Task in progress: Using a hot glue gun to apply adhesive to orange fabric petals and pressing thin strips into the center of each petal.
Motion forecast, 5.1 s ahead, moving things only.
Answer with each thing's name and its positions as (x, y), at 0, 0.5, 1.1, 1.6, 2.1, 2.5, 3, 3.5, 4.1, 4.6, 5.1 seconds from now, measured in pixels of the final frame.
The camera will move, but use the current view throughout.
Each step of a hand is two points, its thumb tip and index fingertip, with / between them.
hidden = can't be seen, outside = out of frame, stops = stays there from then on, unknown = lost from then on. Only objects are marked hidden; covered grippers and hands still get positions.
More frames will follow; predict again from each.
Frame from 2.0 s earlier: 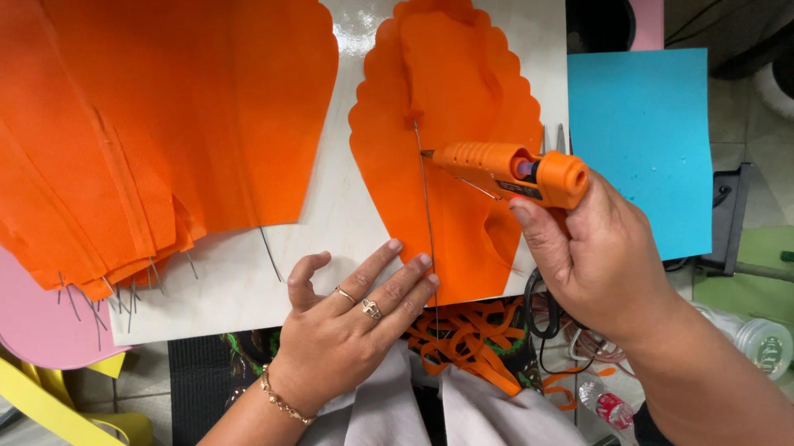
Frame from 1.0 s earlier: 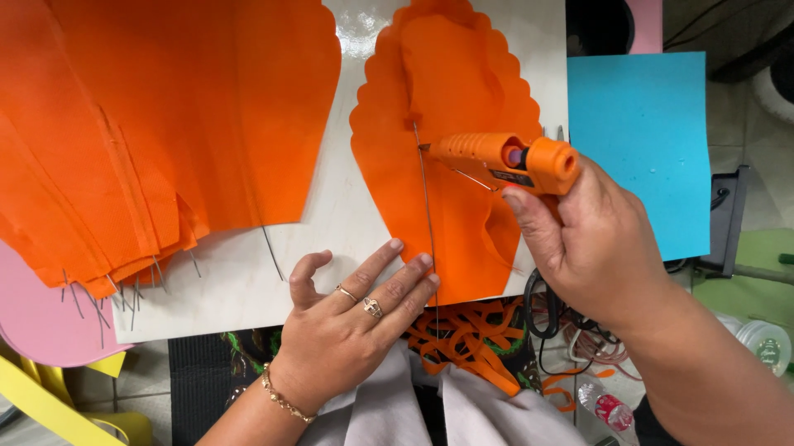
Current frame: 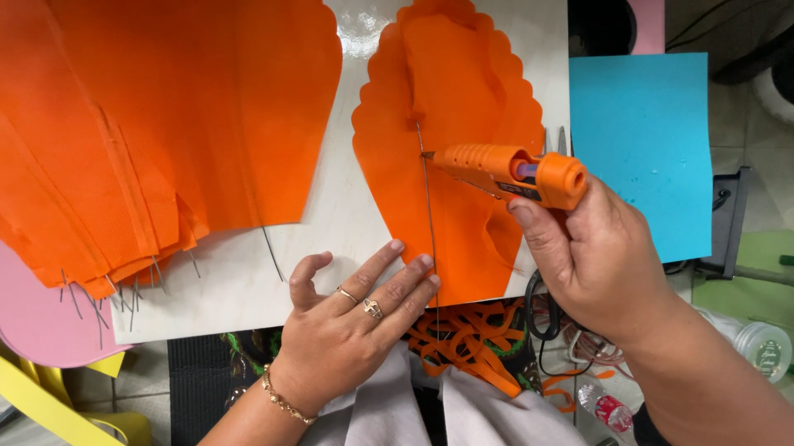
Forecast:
orange hot glue gun: (515, 172) (516, 185) (519, 186) (511, 175) (514, 157) (516, 145) (516, 182) (516, 191) (518, 211) (617, 290) (676, 189)
right hand: (526, 215)/(539, 182) (530, 228)/(543, 185) (530, 231)/(542, 187) (523, 217)/(536, 175) (525, 200)/(543, 167) (527, 188)/(540, 151) (527, 225)/(544, 185) (528, 235)/(542, 194) (528, 253)/(537, 207) (661, 304)/(659, 256) (668, 220)/(700, 187)

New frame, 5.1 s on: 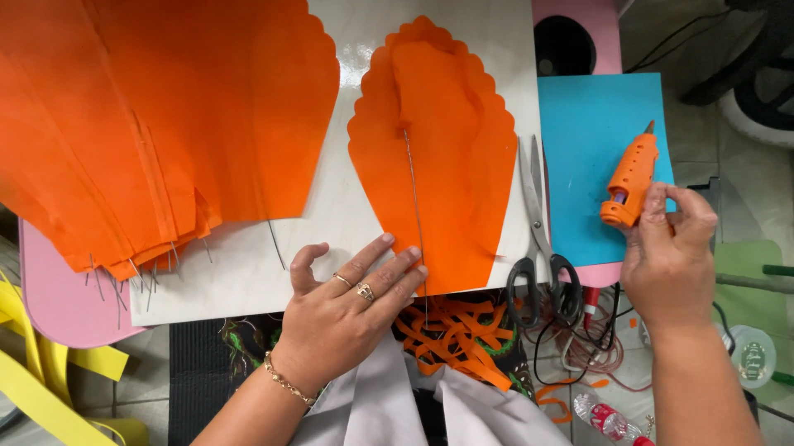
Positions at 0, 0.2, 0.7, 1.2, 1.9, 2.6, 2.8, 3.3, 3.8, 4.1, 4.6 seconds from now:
thin orange fabric strip: (476, 105) (476, 105) (476, 105) (476, 105) (476, 105) (476, 105) (476, 105) (476, 105) (479, 118) (482, 116) (496, 77)
left hand: (395, 276)/(423, 270) (404, 278)/(423, 269) (399, 266)/(419, 270) (395, 271)/(426, 266) (392, 270)/(430, 264) (394, 273)/(428, 266) (395, 270)/(427, 266) (382, 269)/(428, 265) stops
right hand: (633, 217)/(656, 183) (630, 222)/(637, 187) (424, 353)/(452, 333) (429, 323)/(441, 318) (434, 321)/(443, 312) (435, 321)/(443, 312) (432, 326)/(442, 313) (505, 129)/(509, 116) (452, 61)/(474, 53) (480, 48)/(490, 46) (513, 92)/(513, 95)

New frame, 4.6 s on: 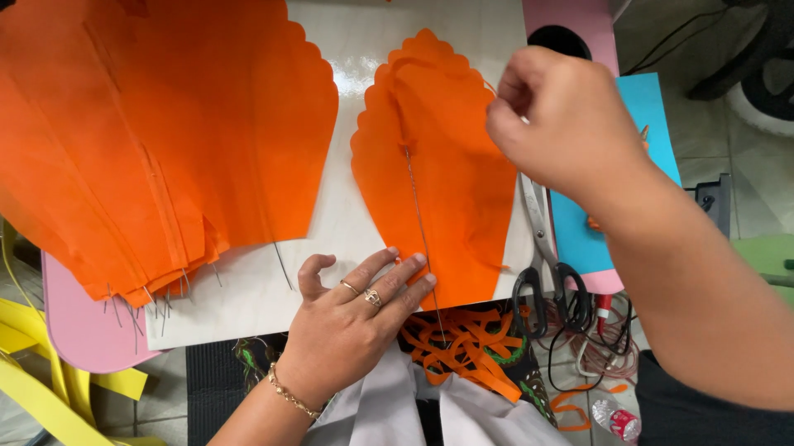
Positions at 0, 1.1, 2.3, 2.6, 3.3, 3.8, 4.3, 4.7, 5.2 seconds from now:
thin orange fabric strip: (491, 92) (438, 232) (420, 219) (420, 220) (419, 219) (424, 211) stops
right hand: (508, 107)/(508, 110) (496, 363)/(493, 344) (453, 342)/(465, 343) (451, 340)/(460, 336) (452, 342)/(459, 333) (455, 146)/(480, 144) (405, 155)/(431, 137) (404, 154)/(431, 134) (412, 161)/(431, 140)

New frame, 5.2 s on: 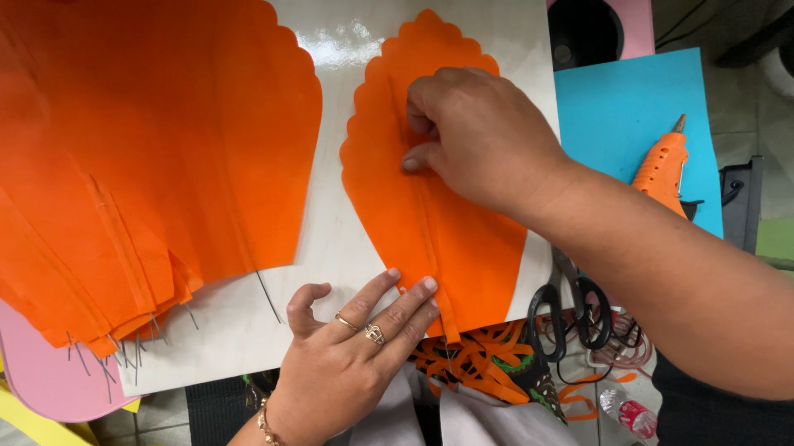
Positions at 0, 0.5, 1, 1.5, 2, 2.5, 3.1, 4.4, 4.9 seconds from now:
right hand: (409, 163)/(431, 139) (406, 146)/(430, 122) (403, 180)/(432, 147) (399, 174)/(430, 141) (398, 151)/(431, 123) (477, 153)/(407, 120) (477, 168)/(413, 129) (418, 184)/(421, 147) (456, 187)/(406, 183)

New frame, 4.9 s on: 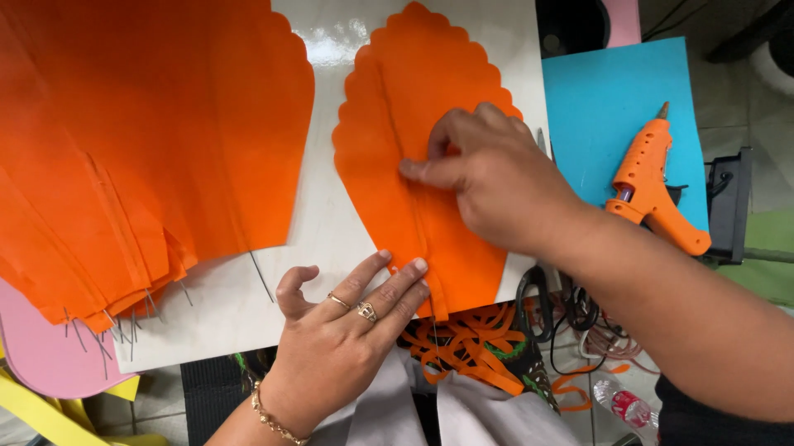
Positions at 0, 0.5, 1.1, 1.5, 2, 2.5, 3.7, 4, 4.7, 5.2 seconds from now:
right hand: (446, 172)/(398, 168) (412, 142)/(420, 111) (373, 118)/(409, 65) (371, 79)/(417, 31) (460, 194)/(460, 185) (442, 306)/(462, 272) (409, 182)/(431, 157) (405, 175)/(431, 150) (395, 134)/(427, 103) (389, 104)/(418, 102)

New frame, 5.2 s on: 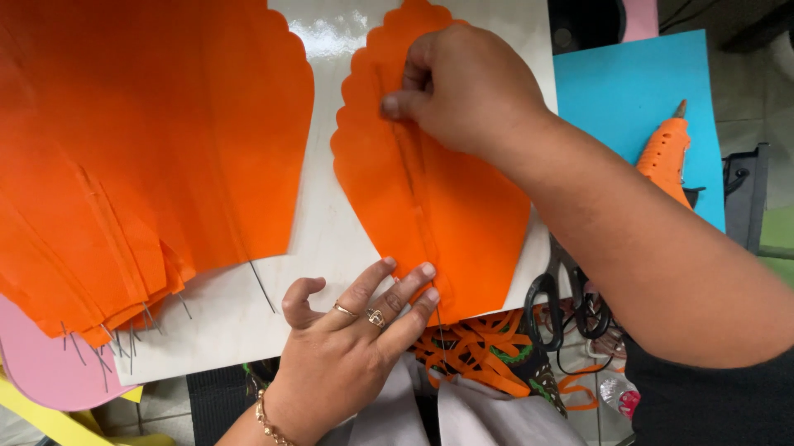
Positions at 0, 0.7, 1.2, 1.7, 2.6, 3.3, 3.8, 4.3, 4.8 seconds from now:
thin orange fabric strip: (418, 213) (418, 213) (418, 213) (418, 213) (425, 232) (450, 259) (436, 276) (437, 270) (438, 262)
left hand: (390, 309)/(428, 297) (387, 308)/(424, 302) (384, 310)/(423, 300) (387, 307)/(423, 301) (398, 309)/(427, 304) (432, 316)/(429, 310) (427, 314)/(418, 320) (422, 313)/(419, 309) (430, 313)/(435, 313)
right hand: (389, 108)/(420, 106) (442, 166)/(398, 135) (472, 133)/(431, 119) (431, 172)/(407, 153) (498, 392)/(502, 384) (480, 398)/(465, 388) (473, 445)/(453, 428) outside/(460, 424) (698, 303)/(707, 305)

